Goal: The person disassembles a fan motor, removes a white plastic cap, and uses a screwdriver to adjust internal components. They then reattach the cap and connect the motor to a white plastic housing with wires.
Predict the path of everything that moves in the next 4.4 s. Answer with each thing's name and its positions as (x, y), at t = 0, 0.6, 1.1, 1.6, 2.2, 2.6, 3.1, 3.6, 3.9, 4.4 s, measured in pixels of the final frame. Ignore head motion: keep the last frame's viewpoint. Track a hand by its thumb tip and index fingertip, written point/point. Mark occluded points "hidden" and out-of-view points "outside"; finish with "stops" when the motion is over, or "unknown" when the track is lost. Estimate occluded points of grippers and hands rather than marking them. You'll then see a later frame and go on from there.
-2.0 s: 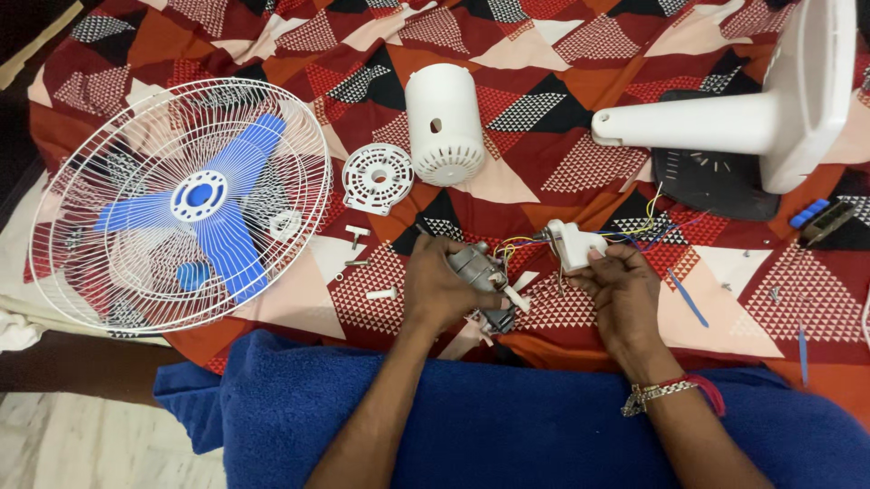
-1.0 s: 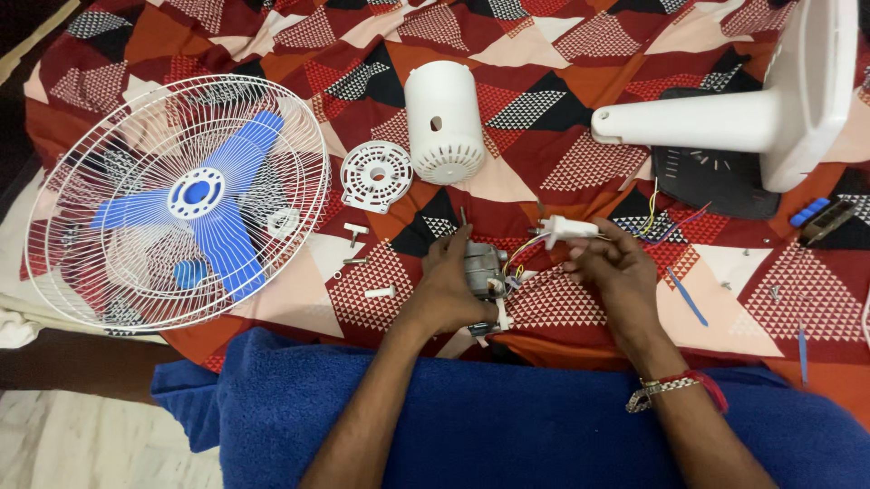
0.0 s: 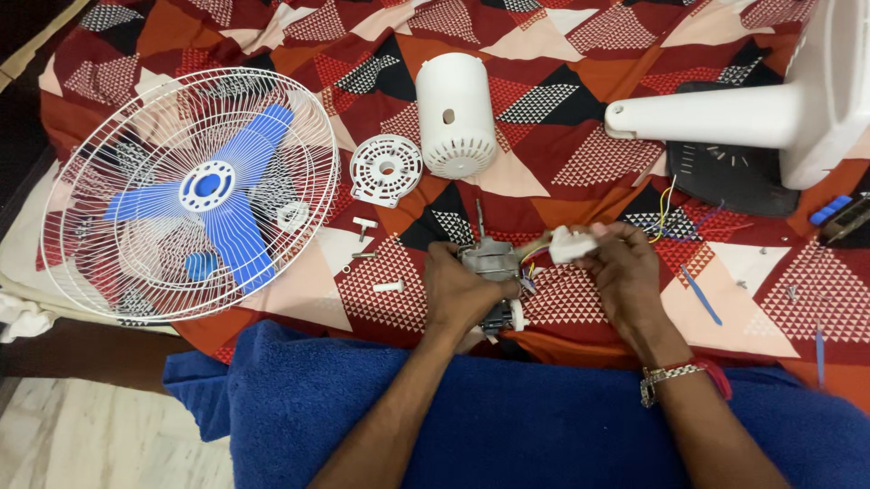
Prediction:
grey metal fan motor: (492, 270) (492, 264) (480, 265) (475, 265) (495, 269) (498, 262) (496, 262) (489, 271) (491, 268) (471, 255)
white plastic neck housing with wires: (572, 244) (579, 246) (570, 244) (569, 245) (582, 234) (582, 240) (566, 251) (589, 250) (595, 235) (585, 239)
left hand: (517, 290)/(456, 251) (517, 288)/(470, 233) (480, 245)/(467, 239) (476, 233)/(486, 237) (458, 214)/(486, 255) (437, 198)/(507, 245) (522, 254)/(485, 285) (503, 286)/(457, 281) (468, 252)/(485, 199) (527, 259)/(525, 254)
right hand: (601, 229)/(603, 222) (600, 243)/(601, 225) (602, 238)/(588, 221) (605, 243)/(578, 233) (612, 230)/(581, 222) (608, 227)/(571, 228) (591, 236)/(550, 241) (603, 235)/(572, 247) (605, 238)/(603, 238) (605, 242)/(616, 229)

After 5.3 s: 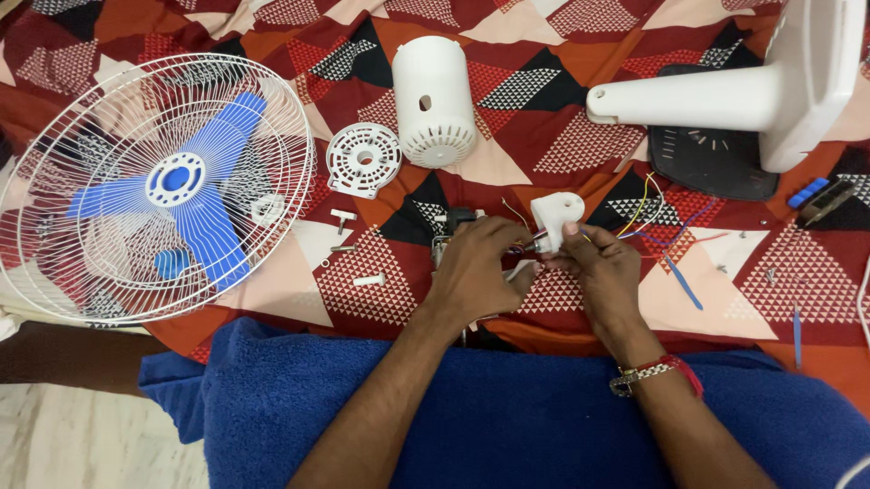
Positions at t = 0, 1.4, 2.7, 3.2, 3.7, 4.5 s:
white plastic neck housing with wires: (556, 220) (538, 245) (545, 245) (543, 249) (536, 244) (555, 245)
left hand: (528, 270)/(526, 242) (509, 270)/(510, 252) (474, 281)/(455, 267) (462, 272)/(484, 277) (455, 263)/(484, 263) (459, 275)/(476, 272)
right hand: (570, 227)/(558, 227) (534, 248)/(549, 284) (543, 255)/(549, 258) (547, 253)/(528, 261) (549, 248)/(519, 256) (540, 253)/(536, 251)

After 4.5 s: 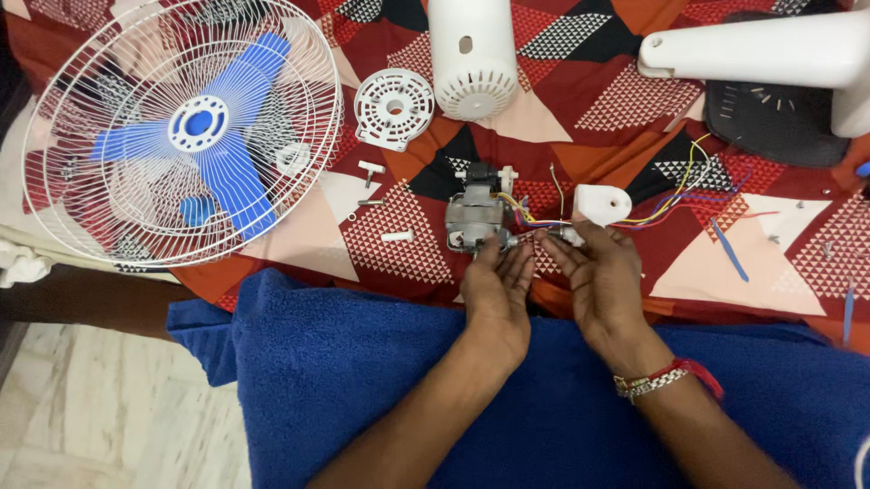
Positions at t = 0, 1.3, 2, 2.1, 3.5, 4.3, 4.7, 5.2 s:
grey metal fan motor: (477, 216) (478, 220) (488, 211) (490, 208) (520, 221) (517, 239) (517, 239) (511, 233)
white plastic neck housing with wires: (598, 209) (557, 216) (562, 212) (565, 211) (584, 166) (565, 178) (554, 180) (559, 174)
left hand: (489, 238)/(506, 236) (495, 244)/(515, 250) (515, 213)/(473, 225) (525, 216)/(467, 219) (517, 206)/(514, 227) (580, 229)/(588, 135) (561, 173)/(563, 148) (560, 165)/(565, 134)
right hand: (582, 218)/(576, 216) (544, 249)/(557, 232) (556, 244)/(571, 228) (558, 252)/(576, 228) (595, 199)/(604, 175) (574, 211)/(586, 184) (569, 215)/(580, 187) (532, 248)/(555, 230)

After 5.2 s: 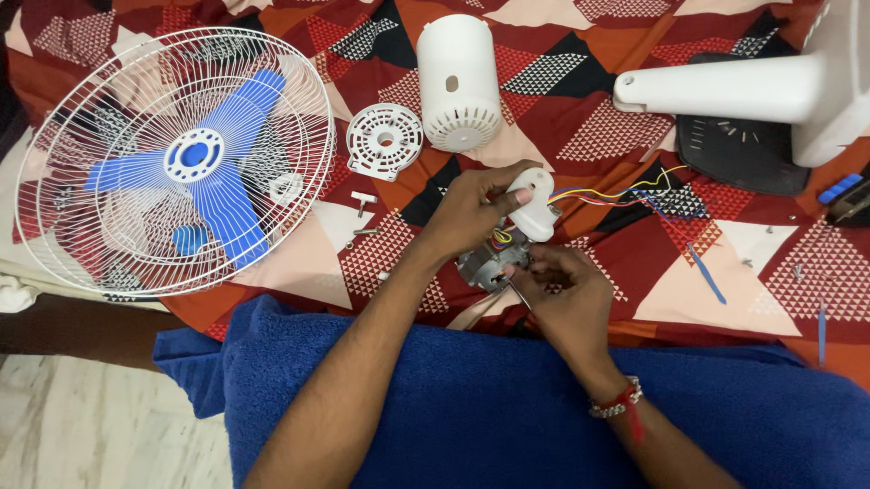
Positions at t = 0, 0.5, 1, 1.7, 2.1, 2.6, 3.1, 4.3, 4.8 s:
grey metal fan motor: (489, 258) (488, 259) (489, 260) (503, 262) stops
white plastic neck housing with wires: (533, 204) (537, 211) (538, 211) (557, 202) stops
left hand: (533, 196)/(538, 167) (537, 201)/(548, 171) (537, 203)/(546, 172) (551, 208)/(556, 158) (554, 203)/(551, 170) stops
right hand: (510, 272)/(532, 254) (517, 264)/(524, 251) (534, 257)/(568, 219) (537, 251)/(581, 226) (559, 251)/(586, 234) (552, 242)/(594, 235) (551, 238)/(595, 230) (553, 243)/(592, 235) (545, 243)/(588, 235)

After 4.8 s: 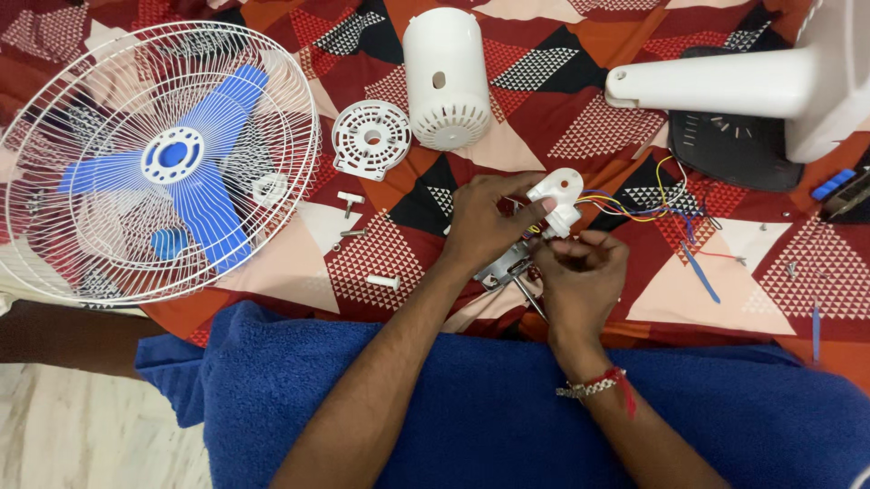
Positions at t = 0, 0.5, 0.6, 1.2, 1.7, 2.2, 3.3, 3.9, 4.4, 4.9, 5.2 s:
grey metal fan motor: (500, 259) (496, 258) (498, 258) (500, 257) (503, 262) (488, 243) (486, 242) (485, 244) (487, 243) (501, 255) (506, 254)
left hand: (554, 204)/(544, 174) (549, 202)/(542, 173) (550, 202)/(545, 174) (549, 200)/(540, 175) (550, 204)/(538, 175) (550, 276)/(545, 244) (547, 248)/(536, 235) (551, 250)/(537, 237) (548, 248)/(536, 239) (530, 229)/(535, 221) (517, 202)/(524, 198)
right hand: (540, 244)/(583, 235) (548, 248)/(548, 240) (548, 253)/(543, 243) (546, 241)/(541, 239) (587, 235)/(581, 230) (577, 233)/(580, 208) (570, 224)/(575, 205) (559, 233)/(575, 205) (561, 231)/(576, 207) (579, 248)/(589, 208) (574, 268)/(569, 224)

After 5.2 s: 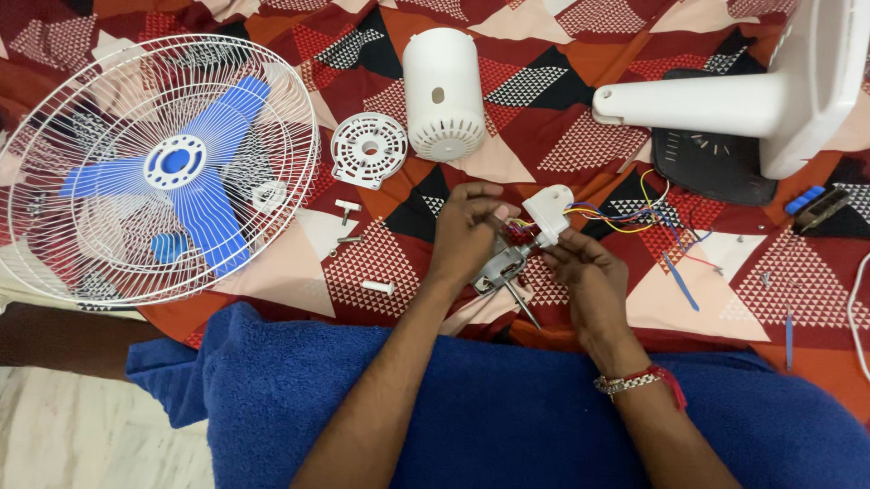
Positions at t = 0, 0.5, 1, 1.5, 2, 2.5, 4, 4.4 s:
left hand: (507, 210)/(514, 206) (488, 216)/(506, 211) (516, 239)/(511, 237) (519, 211)/(510, 176) (537, 213)/(528, 189) stops
right hand: (559, 273)/(556, 232) (549, 231)/(541, 239) (552, 233)/(543, 240) (556, 237)/(544, 233) (538, 268)/(564, 236) (541, 243)/(566, 229) (547, 242)/(578, 226) (539, 242)/(581, 235)

